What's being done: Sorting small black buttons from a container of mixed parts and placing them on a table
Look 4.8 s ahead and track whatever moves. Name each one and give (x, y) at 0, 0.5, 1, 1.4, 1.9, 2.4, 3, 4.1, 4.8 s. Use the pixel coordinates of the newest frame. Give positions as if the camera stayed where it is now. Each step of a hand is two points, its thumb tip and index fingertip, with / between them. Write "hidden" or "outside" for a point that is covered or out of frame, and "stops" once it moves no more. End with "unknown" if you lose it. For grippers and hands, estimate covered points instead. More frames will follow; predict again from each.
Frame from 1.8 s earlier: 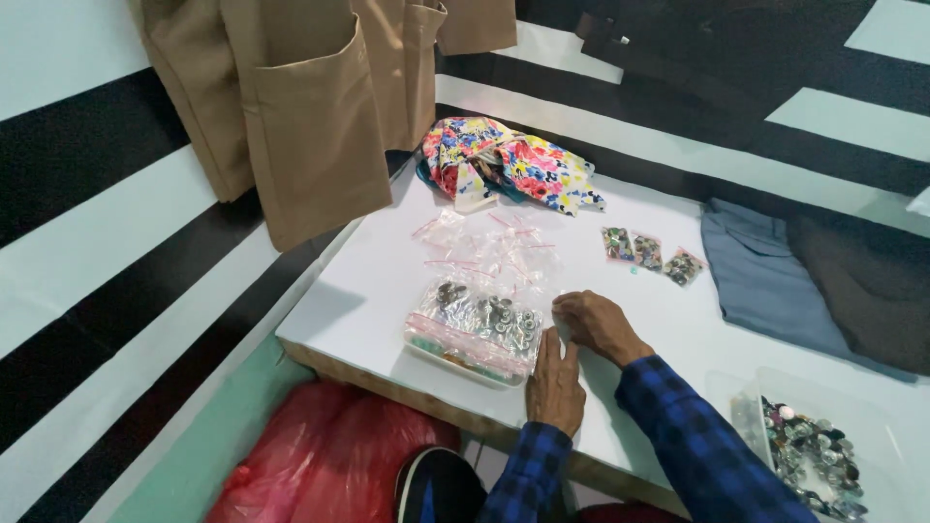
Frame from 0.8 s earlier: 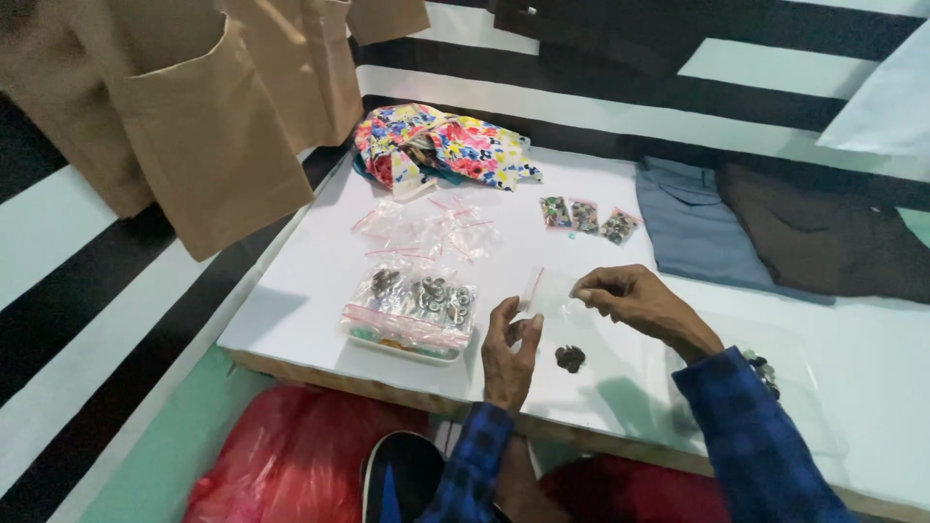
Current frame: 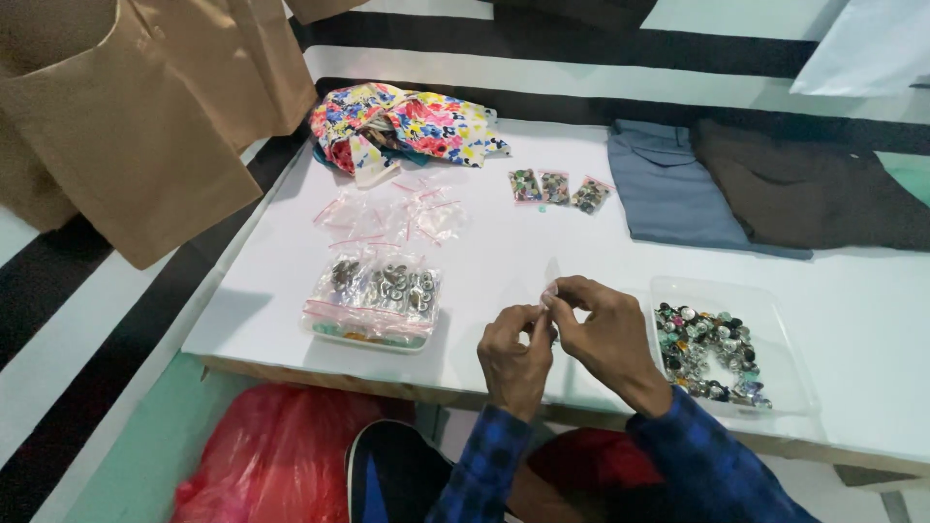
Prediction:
small clear zip bag: (551, 288) (558, 291) (560, 312) (563, 305) (559, 303) (565, 316) (519, 315) (515, 314) (522, 308)
left hand: (547, 308)/(547, 314) (544, 317)/(546, 309) (547, 314)/(553, 303) (543, 315)/(551, 292) (539, 307)/(546, 299) (558, 334)/(567, 323) (512, 327)/(510, 329) (503, 323)/(501, 313) (516, 319)/(509, 308)
right hand: (547, 299)/(548, 288) (563, 314)/(551, 302) (572, 316)/(563, 284) (573, 312)/(566, 267) (581, 323)/(561, 321) (594, 329)/(571, 330) (576, 330)/(557, 300) (573, 343)/(554, 325) (546, 301)/(537, 287)

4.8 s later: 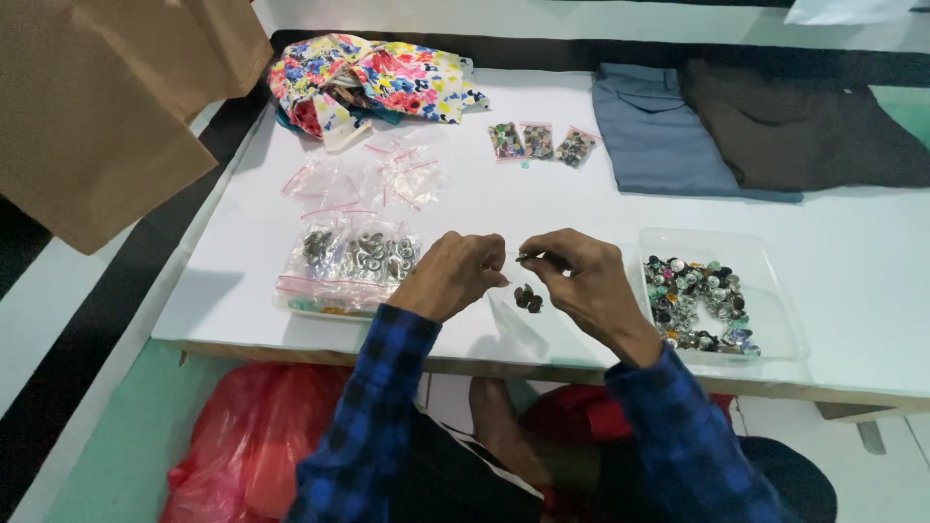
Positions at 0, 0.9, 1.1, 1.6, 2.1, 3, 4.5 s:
right hand: (531, 262)/(521, 246) (538, 305)/(536, 287) (546, 297)/(543, 284) (510, 265)/(505, 245) (531, 300)/(522, 284) (508, 269)/(499, 243) (522, 288)/(523, 230)

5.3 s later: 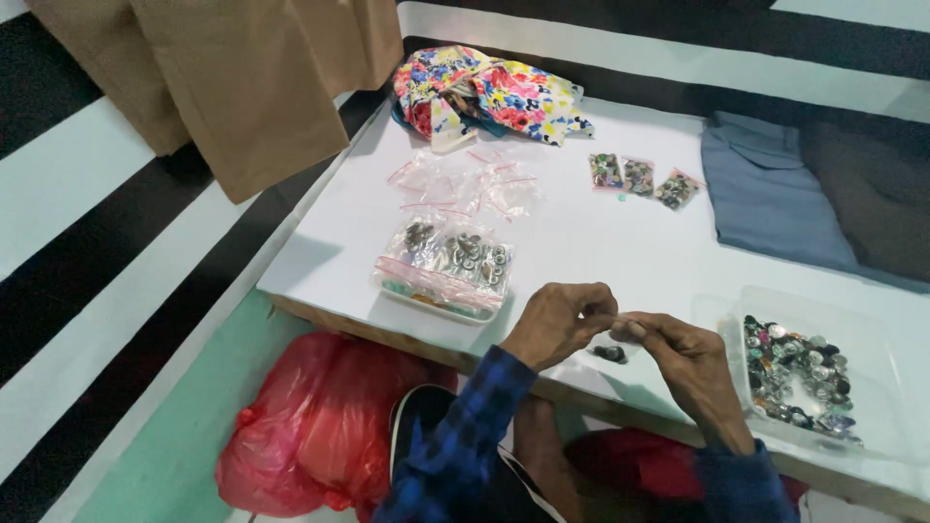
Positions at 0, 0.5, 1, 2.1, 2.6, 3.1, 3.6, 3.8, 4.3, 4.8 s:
small clear zip bag: (610, 338) (566, 280) (466, 260) (441, 262) (444, 267) (440, 261) (447, 265) stops
bunch of dark buttons: (610, 353) (584, 290) (483, 243) (443, 249) (448, 248) (452, 247) stops
left hand: (619, 322)/(610, 321) (528, 278)/(517, 283) (443, 278)/(445, 290) (438, 267)/(425, 244) (447, 279)/(436, 255) (450, 279)/(439, 250) (653, 323)/(654, 315) (770, 365)/(775, 360) (764, 404)/(766, 383) (769, 373)/(785, 371)
right hand: (634, 325)/(615, 319) (579, 301)/(582, 278) (483, 244)/(482, 221) (453, 258)/(434, 238) (448, 260)/(440, 243) (453, 256)/(448, 225) (675, 278)/(680, 280) (831, 360)/(807, 366) (803, 402)/(796, 388) (857, 365)/(837, 356)

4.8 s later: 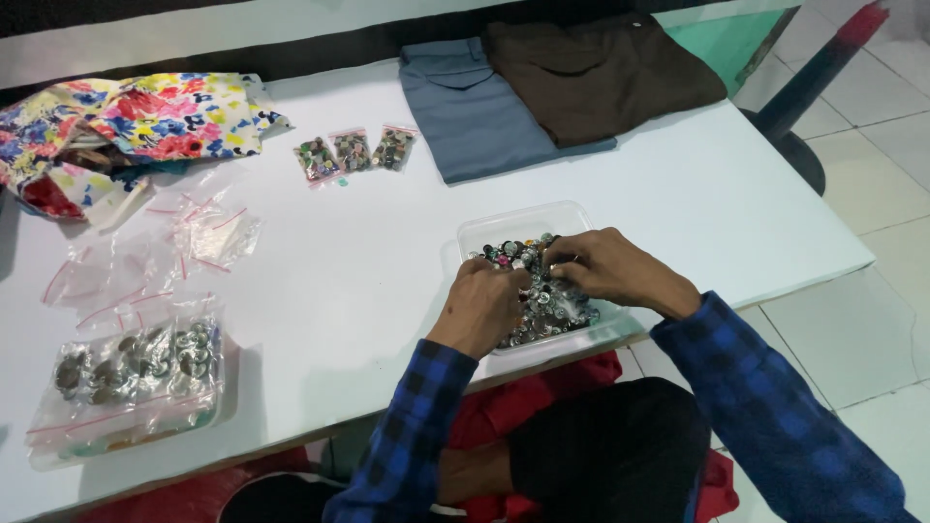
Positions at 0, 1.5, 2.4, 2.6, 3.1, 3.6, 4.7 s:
left hand: (512, 299)/(526, 288) (515, 278)/(532, 267) (517, 279)/(528, 268) (518, 276)/(527, 270) (520, 280)/(523, 273) (519, 281)/(522, 272) (514, 285)/(530, 267)
right hand: (552, 267)/(542, 262) (558, 279)/(551, 274) (556, 310)/(551, 297) (541, 289)/(539, 280) (535, 269)/(522, 264) stops

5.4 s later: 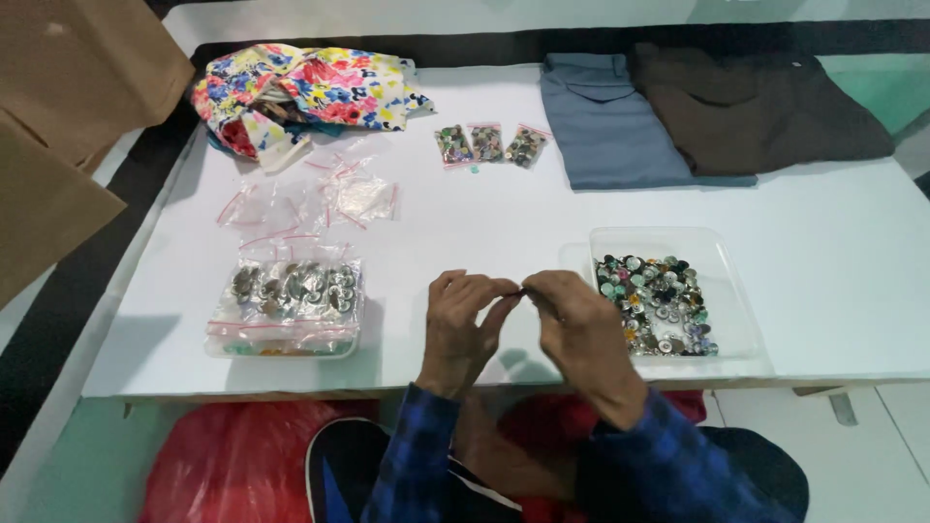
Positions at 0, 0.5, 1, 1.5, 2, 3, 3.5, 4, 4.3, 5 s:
small black button: (516, 292) (476, 300) (472, 300) (472, 299) (474, 301) (485, 302) stops
small black button: (525, 289) (488, 299) (489, 298) (490, 298) (491, 298) stops
left hand: (517, 298)/(518, 290) (469, 306)/(477, 299) (469, 306)/(474, 299) (472, 306)/(474, 299) (473, 306)/(477, 298) (481, 312)/(479, 283) (549, 308)/(552, 293) (635, 298)/(656, 285) (638, 290)/(652, 272) (641, 287)/(659, 270)
right hand: (536, 294)/(522, 286) (493, 301)/(487, 293) (484, 305)/(485, 289) (485, 308)/(486, 289) (487, 308)/(486, 293) (492, 308)/(496, 285) (633, 294)/(627, 280) (713, 294)/(708, 292) (689, 297)/(685, 293) (694, 288)/(687, 292)

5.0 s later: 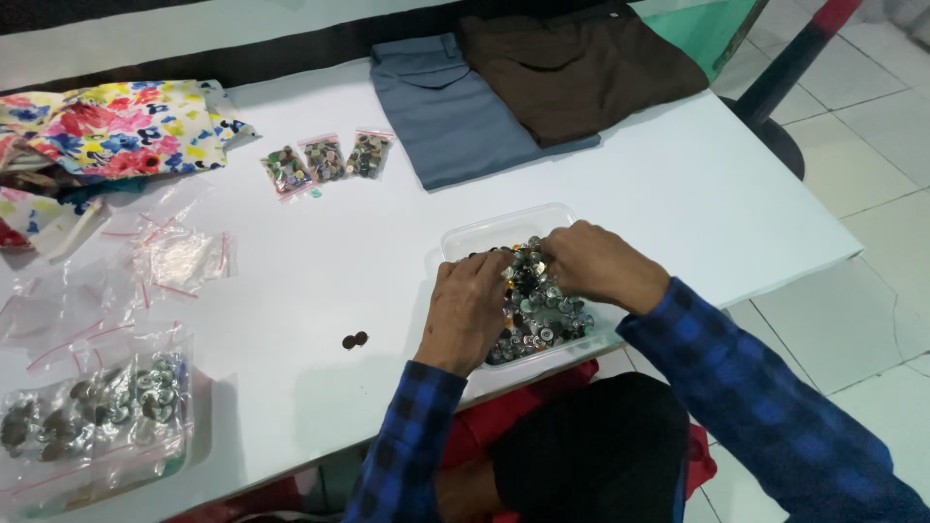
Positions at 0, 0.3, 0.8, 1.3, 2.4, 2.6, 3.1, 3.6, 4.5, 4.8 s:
left hand: (501, 283)/(513, 261) (494, 277)/(506, 261) (494, 276)/(507, 265) (492, 278)/(508, 263) (512, 288)/(513, 279) stops
right hand: (554, 268)/(551, 271) (533, 257)/(520, 255) (530, 272)/(526, 273) (548, 284)/(536, 276) (539, 279)/(502, 244) (557, 260)/(541, 255) (547, 285)/(550, 277) (524, 277)/(523, 283) (545, 277)/(534, 272) (539, 285)/(530, 278)

